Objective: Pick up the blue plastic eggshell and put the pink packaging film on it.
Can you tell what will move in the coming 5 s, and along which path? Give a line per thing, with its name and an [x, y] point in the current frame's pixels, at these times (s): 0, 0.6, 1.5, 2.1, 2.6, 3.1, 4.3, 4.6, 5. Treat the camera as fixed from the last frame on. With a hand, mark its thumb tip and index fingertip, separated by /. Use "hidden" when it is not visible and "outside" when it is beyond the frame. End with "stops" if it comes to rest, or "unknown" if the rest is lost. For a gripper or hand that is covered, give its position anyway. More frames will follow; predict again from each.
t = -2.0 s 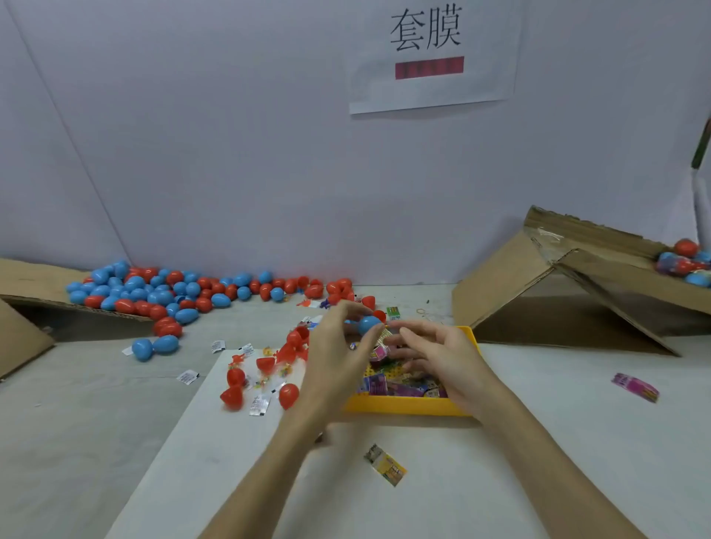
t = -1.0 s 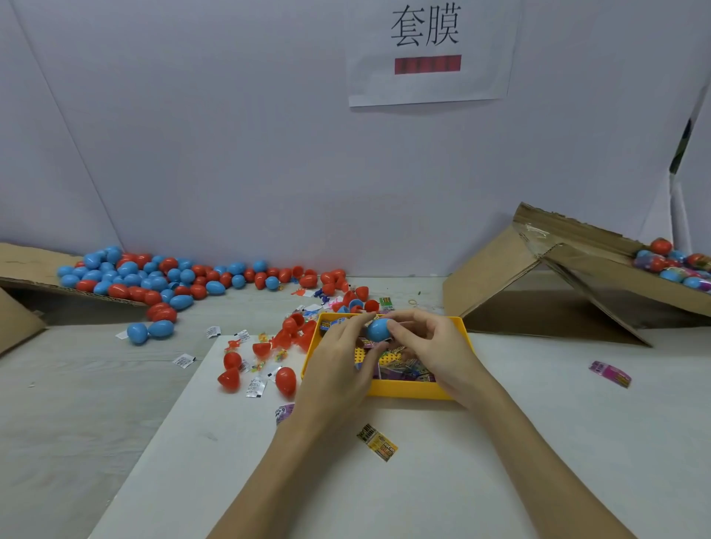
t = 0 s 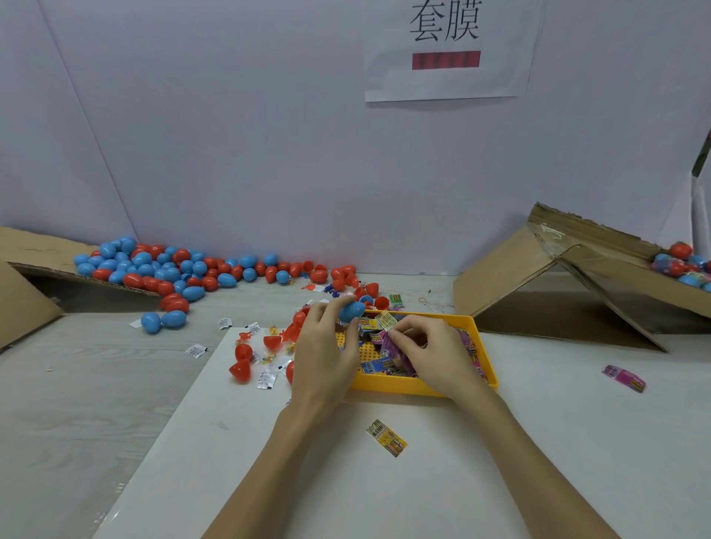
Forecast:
blue plastic egg: [352, 311] [370, 323] [350, 328] [356, 330] [373, 321] [376, 324] [379, 318] [380, 310] [381, 305]
pink packaging film: [389, 343] [397, 335] [387, 332] [386, 333] [393, 325] [391, 327] [391, 315] [395, 309] [390, 313]
left hand: [356, 320]/[352, 294] [389, 345]/[396, 326] [379, 328]/[370, 325] [382, 324]/[379, 319] [376, 324]/[369, 303] [381, 329]/[378, 304] [377, 322]/[373, 303] [389, 325]/[378, 288] [385, 319]/[378, 278]
right hand: [392, 329]/[388, 335] [395, 328]/[384, 340] [389, 324]/[377, 320] [390, 327]/[385, 323] [401, 316]/[392, 327] [393, 319]/[386, 329] [392, 320]/[393, 309] [395, 313]/[393, 304] [391, 310]/[377, 312]

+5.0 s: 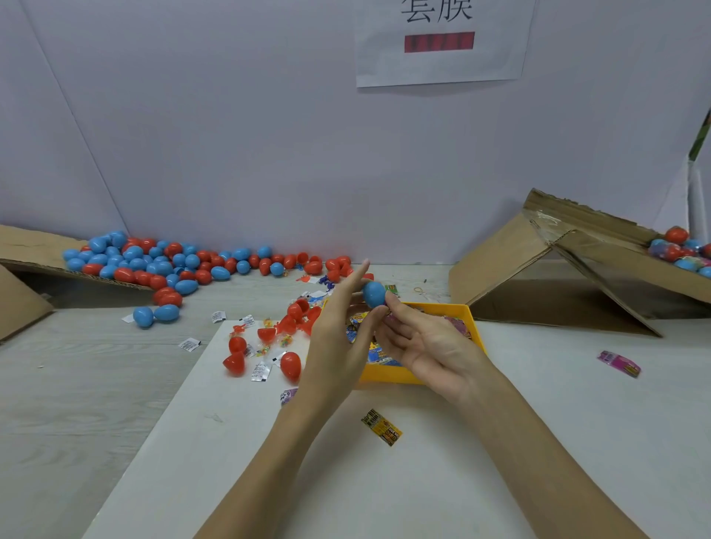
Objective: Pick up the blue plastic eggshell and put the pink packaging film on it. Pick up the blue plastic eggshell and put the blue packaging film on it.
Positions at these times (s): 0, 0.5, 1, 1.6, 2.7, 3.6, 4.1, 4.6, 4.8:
blue plastic egg: [374, 295] [375, 298] [379, 311] [379, 323] hidden hidden hidden hidden hidden
pink packaging film: [384, 303] [378, 309] [379, 307] [377, 319] hidden hidden hidden hidden hidden
blue plastic egg: [277, 269] [277, 269] [277, 269] [277, 269] [277, 269] [351, 288] [382, 311] [379, 315] [361, 304]
left hand: [379, 309]/[371, 267] [365, 304]/[374, 280] [360, 302]/[372, 287] [363, 309]/[373, 292] [326, 264]/[319, 264] [359, 296]/[358, 282] [384, 319]/[384, 295] [378, 318]/[379, 300] [347, 299]/[362, 291]
right hand: [384, 299]/[370, 302] [379, 298]/[358, 309] [380, 293]/[357, 305] [381, 313]/[367, 326] [403, 305]/[385, 309] [398, 308]/[386, 302] [396, 300]/[387, 303] [395, 296]/[383, 317] [382, 332]/[378, 323]

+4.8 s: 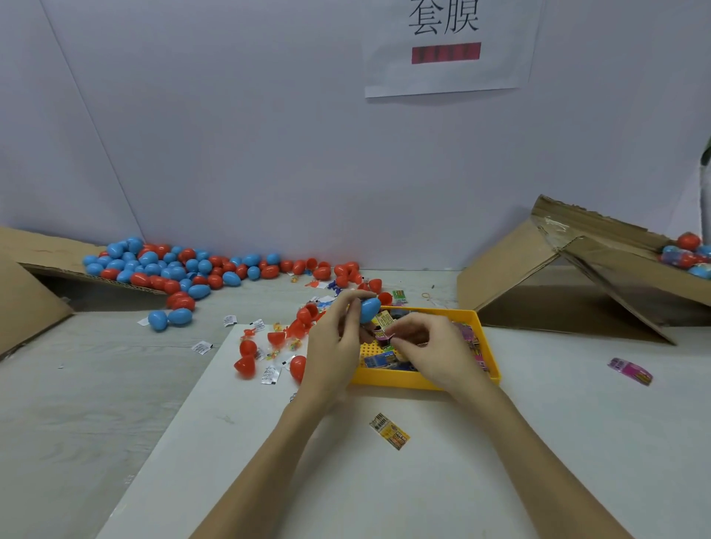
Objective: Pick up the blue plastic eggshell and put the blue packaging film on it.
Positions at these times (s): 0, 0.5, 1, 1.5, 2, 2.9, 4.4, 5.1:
blue plastic egg: [369, 309] [356, 305] [354, 305] [347, 320] [349, 327] [355, 333] [375, 324] [379, 315]
blue packaging film: hidden [381, 363] [384, 353] [384, 325] [386, 328] [389, 326] [395, 323] [390, 308]
left hand: [356, 304]/[370, 296] [365, 306]/[361, 291] [362, 303]/[359, 288] [364, 314]/[374, 305] [370, 318]/[368, 316] [382, 340]/[379, 337] [374, 322]/[373, 304] [375, 321]/[371, 304]
right hand: [390, 337]/[385, 328] [385, 352]/[382, 349] [385, 342]/[384, 341] [391, 320]/[392, 320] [406, 311]/[394, 315] [396, 320]/[394, 316] [403, 307]/[396, 318] [395, 311]/[397, 298]

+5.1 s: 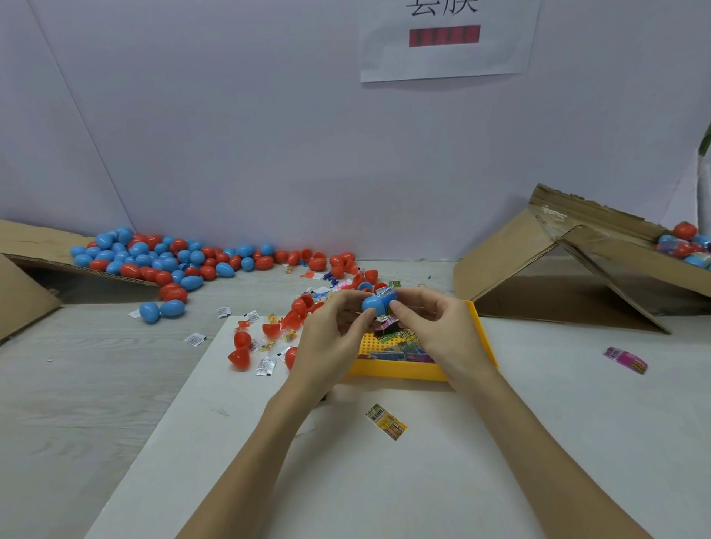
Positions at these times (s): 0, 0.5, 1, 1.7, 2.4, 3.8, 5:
blue plastic egg: [375, 306] [376, 305] [374, 303] [379, 294] [381, 301] [374, 297] [402, 301]
blue packaging film: [387, 298] [383, 297] [381, 298] [387, 303] [382, 309] [378, 299] [405, 300]
left hand: [371, 311]/[367, 294] [372, 310]/[368, 292] [371, 307]/[367, 285] [383, 311]/[375, 272] [368, 303]/[379, 280] [366, 301]/[367, 281] [375, 336]/[372, 298]
right hand: [392, 302]/[394, 287] [394, 301]/[390, 285] [389, 303]/[387, 287] [390, 291]/[376, 291] [382, 289]/[364, 300] [386, 298]/[381, 290] [399, 299]/[400, 290]

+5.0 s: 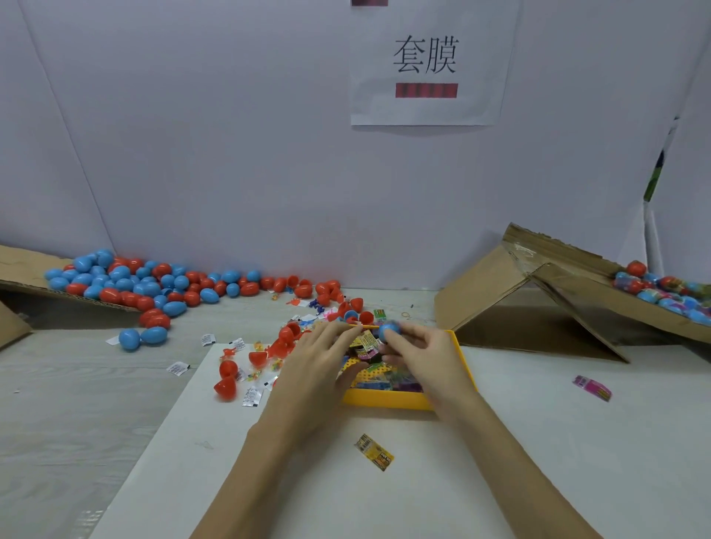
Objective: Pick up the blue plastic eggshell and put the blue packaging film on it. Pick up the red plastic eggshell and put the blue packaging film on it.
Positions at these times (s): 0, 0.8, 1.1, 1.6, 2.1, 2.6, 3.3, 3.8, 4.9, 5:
red plastic egg: [250, 289] [250, 289] [269, 295] [308, 308] [358, 324] [349, 336] [357, 333] [367, 337] [366, 328] [365, 329]
blue packaging film: hidden hidden hidden hidden hidden hidden [383, 345] [386, 338] [378, 321] [378, 321]
left hand: [362, 365]/[360, 328] [333, 324]/[328, 316] [270, 292]/[262, 286] [263, 300]/[260, 292] [367, 324]/[360, 312] [357, 334]/[350, 320] [352, 329]/[354, 316] [373, 343]/[363, 319] [370, 337]/[363, 311] [369, 335]/[364, 309]
right hand: [387, 329]/[387, 321] [389, 332]/[375, 336] [389, 330]/[375, 335] [388, 329]/[374, 335] [380, 350]/[376, 344] [370, 383]/[378, 377] [384, 339]/[385, 342] [391, 323]/[385, 329] [378, 327]/[379, 313] [379, 326]/[379, 313]

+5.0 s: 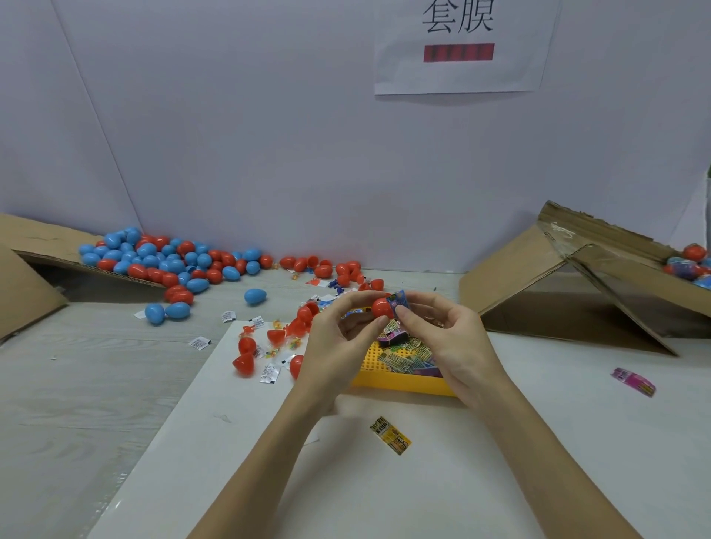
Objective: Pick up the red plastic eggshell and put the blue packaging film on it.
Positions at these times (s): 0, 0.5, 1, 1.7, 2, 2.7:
red plastic egg: [383, 309] [383, 303] [385, 303] [387, 306] [386, 305] [397, 320]
blue packaging film: [398, 302] [398, 299] [392, 319] [391, 316] [393, 313] [402, 319]
left hand: [388, 316]/[383, 289] [385, 310]/[380, 284] [386, 313]/[384, 282] [379, 310]/[384, 288] [383, 327]/[390, 296] [392, 342]/[394, 295]
right hand: [399, 307]/[399, 293] [398, 310]/[395, 298] [393, 302]/[374, 308] [393, 296]/[370, 306] [385, 311]/[381, 310] [387, 321]/[395, 312]

